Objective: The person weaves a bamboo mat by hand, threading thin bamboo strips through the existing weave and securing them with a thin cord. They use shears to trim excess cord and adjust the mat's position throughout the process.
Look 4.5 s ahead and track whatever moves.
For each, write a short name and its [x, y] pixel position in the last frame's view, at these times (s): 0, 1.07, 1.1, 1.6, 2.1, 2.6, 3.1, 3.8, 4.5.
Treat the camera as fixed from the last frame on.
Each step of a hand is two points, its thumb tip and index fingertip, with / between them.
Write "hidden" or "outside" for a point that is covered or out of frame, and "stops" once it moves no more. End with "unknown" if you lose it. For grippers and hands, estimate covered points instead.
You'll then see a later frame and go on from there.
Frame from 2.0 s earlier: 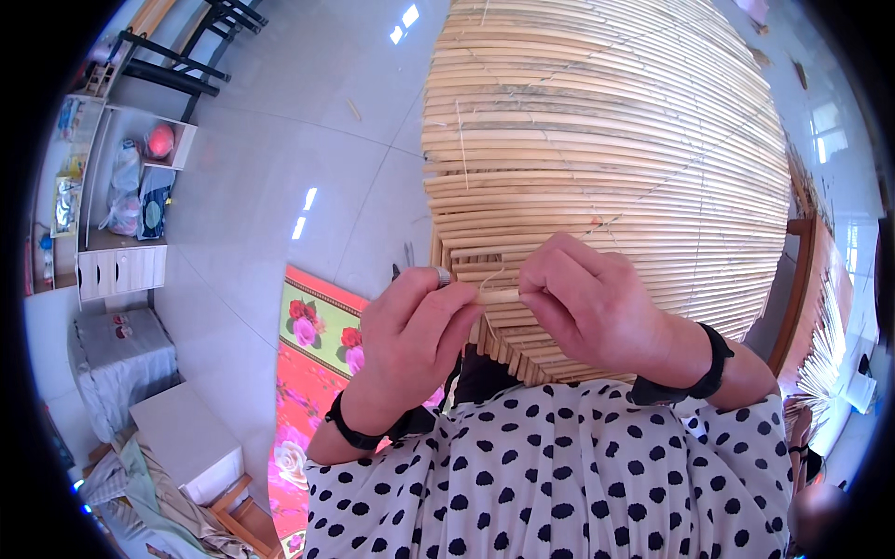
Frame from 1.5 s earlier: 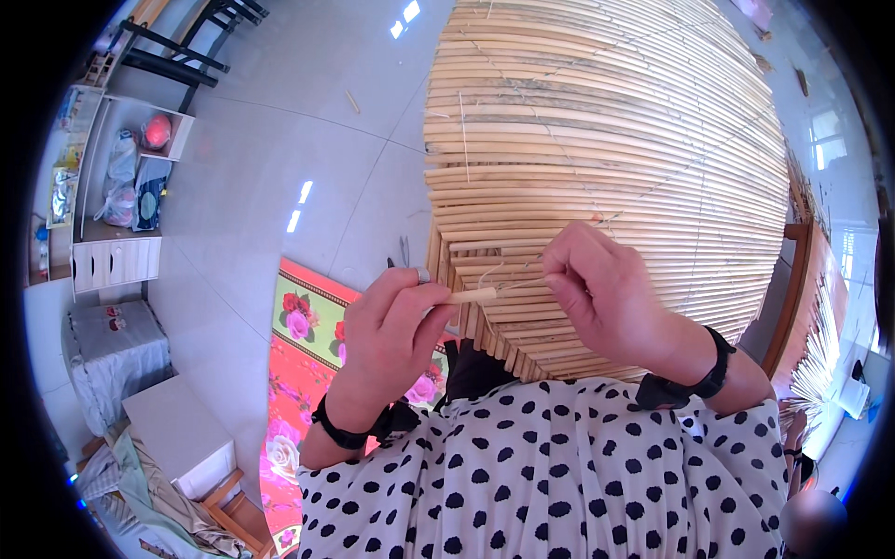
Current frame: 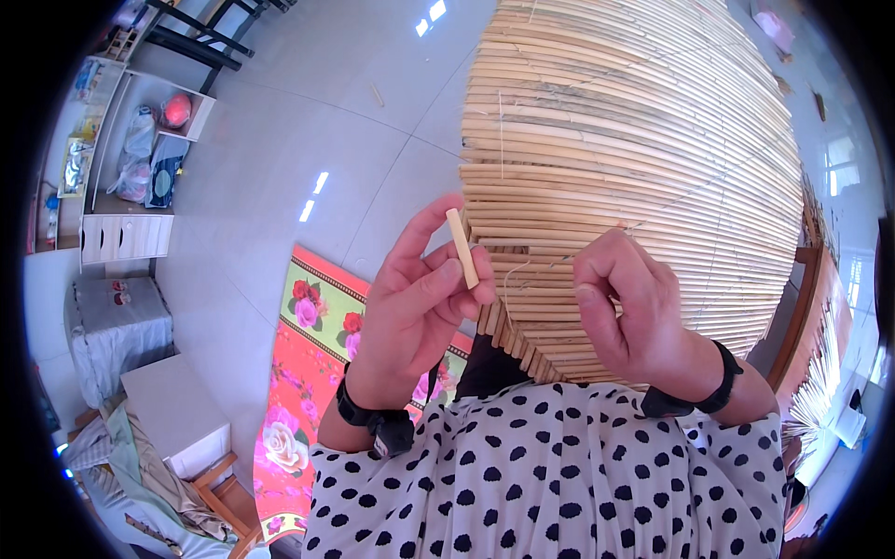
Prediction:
short bamboo piece: [461, 249] [508, 285] [508, 286] [508, 296] [510, 291] [509, 294] hidden hidden hidden
left hand: [444, 260]/[456, 207] [481, 304]/[518, 270] [481, 303]/[519, 269] [495, 305]/[517, 280] [501, 301]/[512, 277] [505, 304]/[510, 281] [501, 305]/[506, 292] [481, 275]/[485, 263] [490, 278]/[489, 269]
right hand: [582, 289]/[586, 285] [575, 272]/[582, 269] [573, 273]/[581, 270] [572, 281]/[573, 280] [563, 286]/[571, 280] [567, 285]/[570, 282] [551, 299]/[558, 289] [581, 279]/[569, 265] [584, 287]/[565, 267]

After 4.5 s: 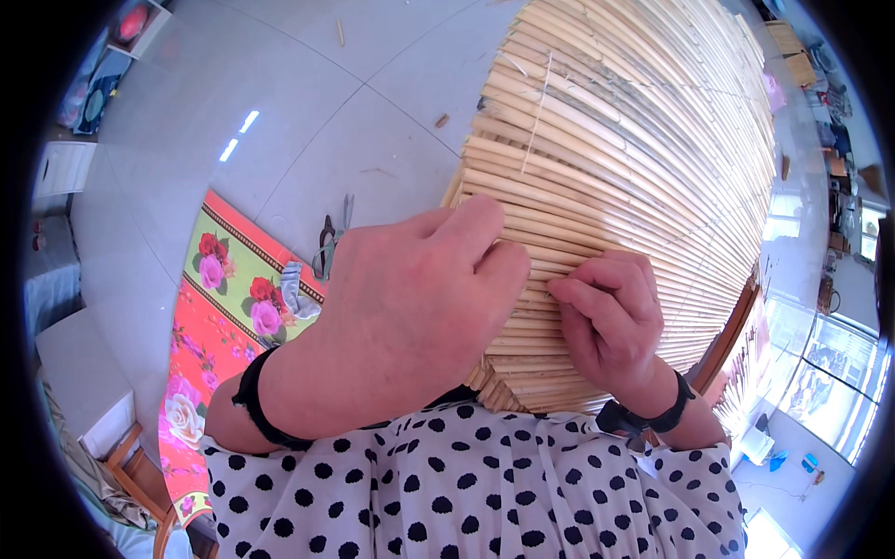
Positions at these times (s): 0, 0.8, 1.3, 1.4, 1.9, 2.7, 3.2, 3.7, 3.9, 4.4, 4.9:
large woven bamboo mat: [638, 196] [637, 194] [637, 190] [637, 188] [633, 187] [632, 185] [636, 180] stops

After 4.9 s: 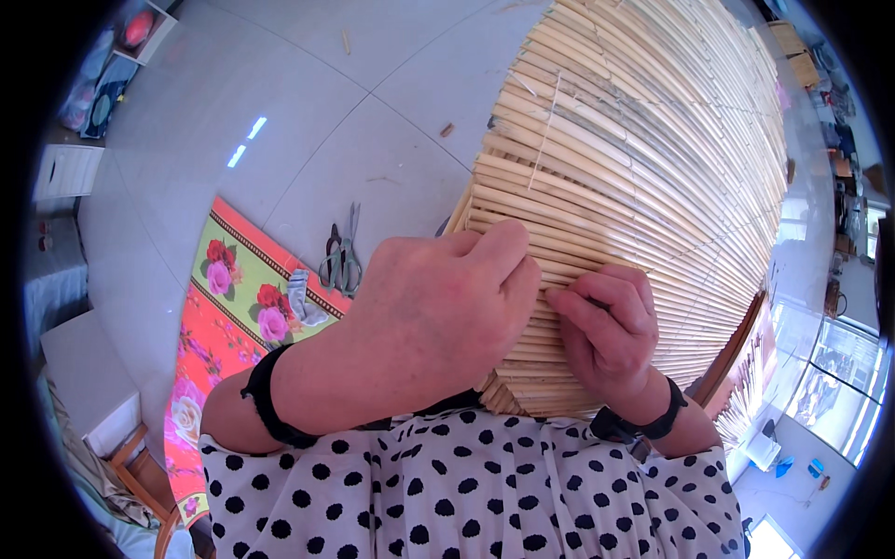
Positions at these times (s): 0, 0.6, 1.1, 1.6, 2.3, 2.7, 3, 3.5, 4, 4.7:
short bamboo piece: hidden hidden hidden hidden hidden [426, 277] [436, 285] [467, 272] [463, 272] [442, 267]
large woven bamboo mat: [646, 200] [649, 200] [641, 220] [636, 221] [643, 215] [636, 228] stops
left hand: [484, 302]/[488, 294] [496, 296]/[501, 287] [452, 297]/[465, 274] [473, 293]/[484, 283] [471, 276]/[491, 264] [412, 295]/[456, 253] [418, 283]/[451, 266] [441, 280]/[456, 261] [441, 276]/[456, 259] [423, 267]/[438, 252]
right hand: [566, 320]/[555, 294] [562, 316]/[552, 288] [560, 317]/[555, 294] [558, 317]/[555, 296] [557, 309]/[552, 285] [550, 323]/[538, 295] [543, 323]/[520, 291] [540, 325]/[519, 288] [540, 328]/[520, 289] [531, 330]/[517, 292]

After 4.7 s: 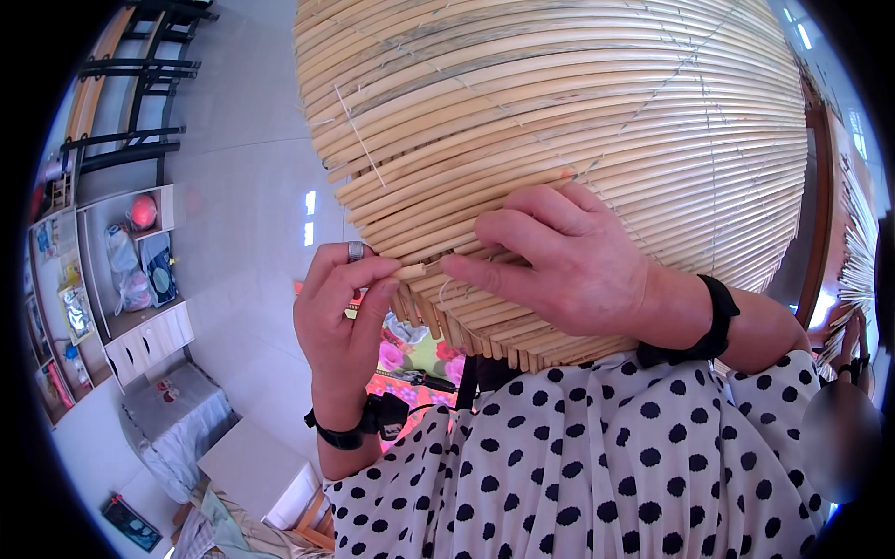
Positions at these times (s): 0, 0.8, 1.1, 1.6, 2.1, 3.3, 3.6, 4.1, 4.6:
short bamboo piece: [406, 273] [428, 266] [426, 272] [444, 256] [431, 256] [440, 250] [460, 238] [452, 235] [450, 232]
large woven bamboo mat: [559, 140] [559, 140] [559, 140] [559, 140] [559, 140] [546, 107] [554, 104] stops
left hand: [393, 280]/[390, 265] [414, 281]/[413, 262] [401, 289]/[405, 270] [413, 291]/[427, 258] [398, 264]/[356, 239] [431, 257]/[417, 208] [445, 235]/[446, 200] [452, 240]/[448, 205] [457, 233]/[454, 197]
right hand: [510, 288]/[467, 263] [515, 284]/[474, 257] [522, 285]/[484, 253] [526, 276]/[476, 255] [529, 270]/[478, 249] [534, 263]/[479, 238] [534, 263]/[480, 234] [543, 265]/[496, 232] [540, 268]/[496, 227]

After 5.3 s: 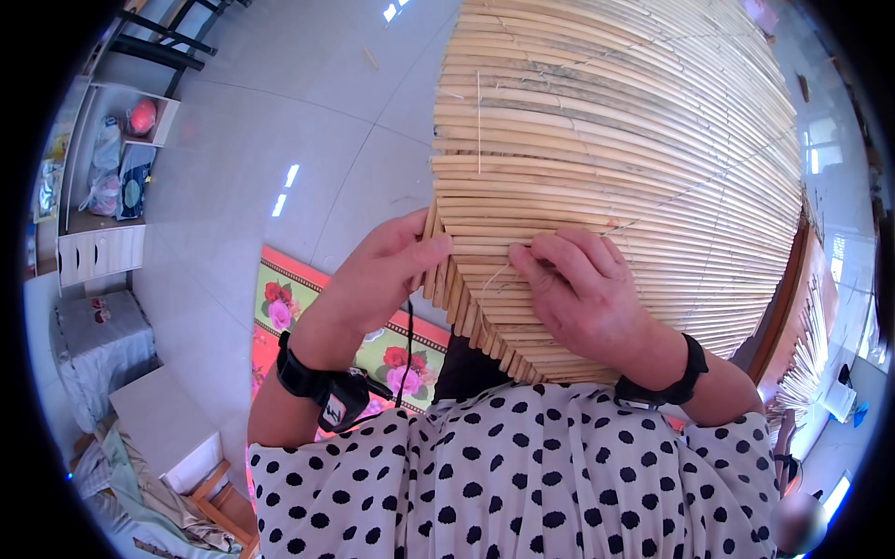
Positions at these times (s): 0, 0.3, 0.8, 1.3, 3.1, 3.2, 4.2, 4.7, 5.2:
thin pale cord: [494, 277] [494, 277] [494, 277] [494, 277] [494, 277] [494, 277] [490, 274] [511, 263] [508, 264]
left hand: [455, 238]/[478, 217] [447, 250]/[478, 218] [458, 247]/[475, 216] [501, 250]/[490, 217] [487, 237]/[482, 208] [488, 239]/[483, 209] [458, 277]/[470, 241] [482, 284]/[503, 253] [467, 284]/[492, 253]

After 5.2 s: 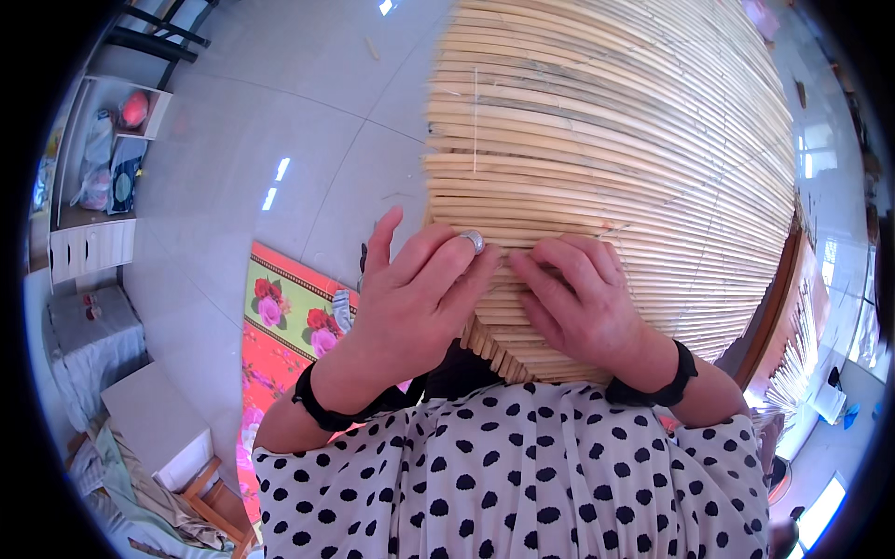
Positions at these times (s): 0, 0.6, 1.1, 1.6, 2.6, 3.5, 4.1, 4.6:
thin pale cord: [499, 266] [503, 259] [502, 251] [502, 243] [508, 256] [501, 257] [505, 250] [509, 245]
large woven bamboo mat: [614, 173] [614, 173] [614, 173] [614, 173] [614, 173] [614, 173] [630, 159] [632, 162]
left hand: [458, 284]/[483, 254] [482, 268]/[480, 253] [492, 253]/[488, 237] [478, 229]/[473, 220] [477, 285]/[490, 257] [430, 267]/[433, 247] [440, 256]/[448, 237] [465, 247]/[452, 203]
right hand: [536, 290]/[520, 260] [538, 294]/[521, 264] [535, 291]/[521, 261] [538, 296]/[509, 262] [534, 297]/[526, 258] [535, 297]/[522, 262] [543, 287]/[516, 256] [630, 268]/[623, 231]

